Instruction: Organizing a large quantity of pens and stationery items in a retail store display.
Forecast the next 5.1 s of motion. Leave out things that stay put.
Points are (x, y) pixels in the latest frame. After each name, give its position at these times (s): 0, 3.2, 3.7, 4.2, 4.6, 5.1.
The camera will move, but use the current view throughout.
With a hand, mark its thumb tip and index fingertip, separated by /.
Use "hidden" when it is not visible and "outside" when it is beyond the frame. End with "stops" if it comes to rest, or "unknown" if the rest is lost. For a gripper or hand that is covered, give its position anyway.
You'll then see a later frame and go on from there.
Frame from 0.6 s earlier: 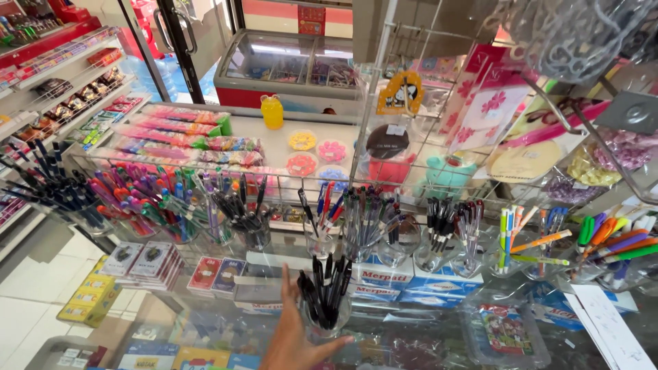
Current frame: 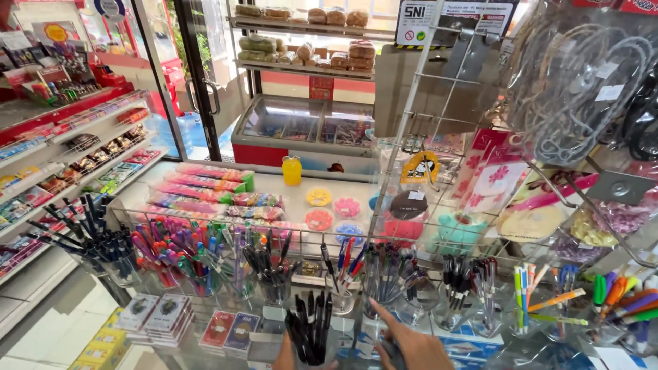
glass cup of black pens: (311, 337) (307, 264) stops
clear glass cup: (342, 299) hidden hidden outside outside outside
bunch of red and blue pens: (350, 262) hidden hidden (361, 336) outside outside
black-capped pen: (329, 265) hidden hidden (337, 364) outside hidden
left hand: (336, 355)/(298, 308) (325, 308)/(324, 296) (321, 308)/(319, 297) outside/(355, 362) outside outside

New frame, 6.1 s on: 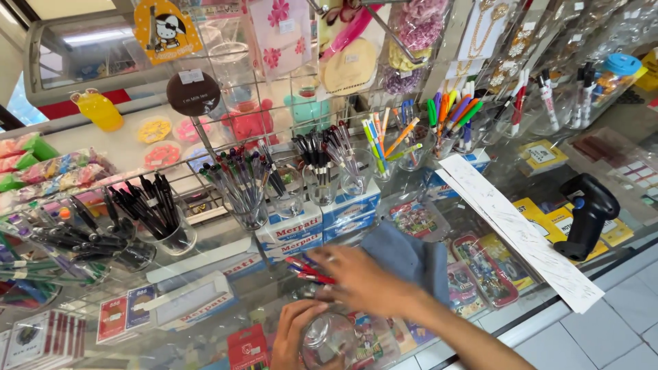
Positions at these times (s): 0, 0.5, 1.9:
clear glass cup: (329, 342) (317, 337) (316, 334)
black-capped pen: hidden (335, 336) (276, 294)
blue-gray cloth: (409, 262) (393, 270) (337, 330)
left hand: (339, 346)/(322, 303) (336, 343)/(308, 303) (325, 341)/(317, 295)
right hand: (331, 285)/(318, 243) (406, 318)/(388, 269) (371, 350)/(353, 330)

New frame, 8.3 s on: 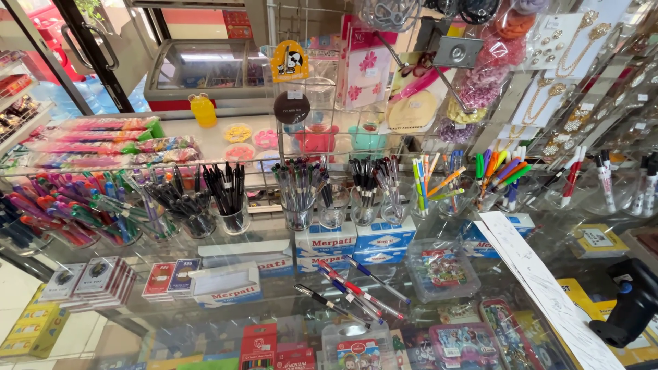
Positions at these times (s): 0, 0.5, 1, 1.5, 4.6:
clear glass cup: hidden hidden (325, 345) (337, 339) (300, 345)

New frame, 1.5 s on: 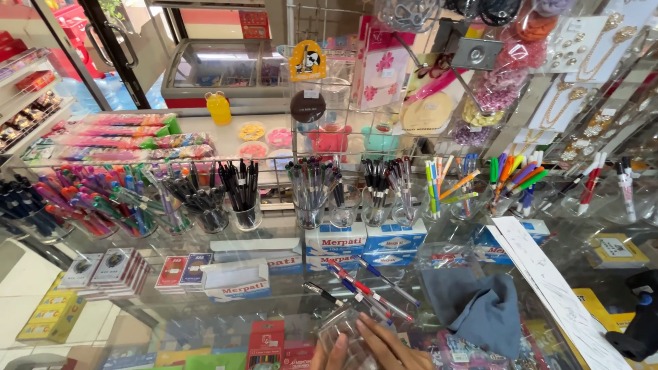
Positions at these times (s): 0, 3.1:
clear glass cup: (347, 339) (311, 344)
left hand: (341, 340)/(338, 316) (416, 367)/(421, 357)

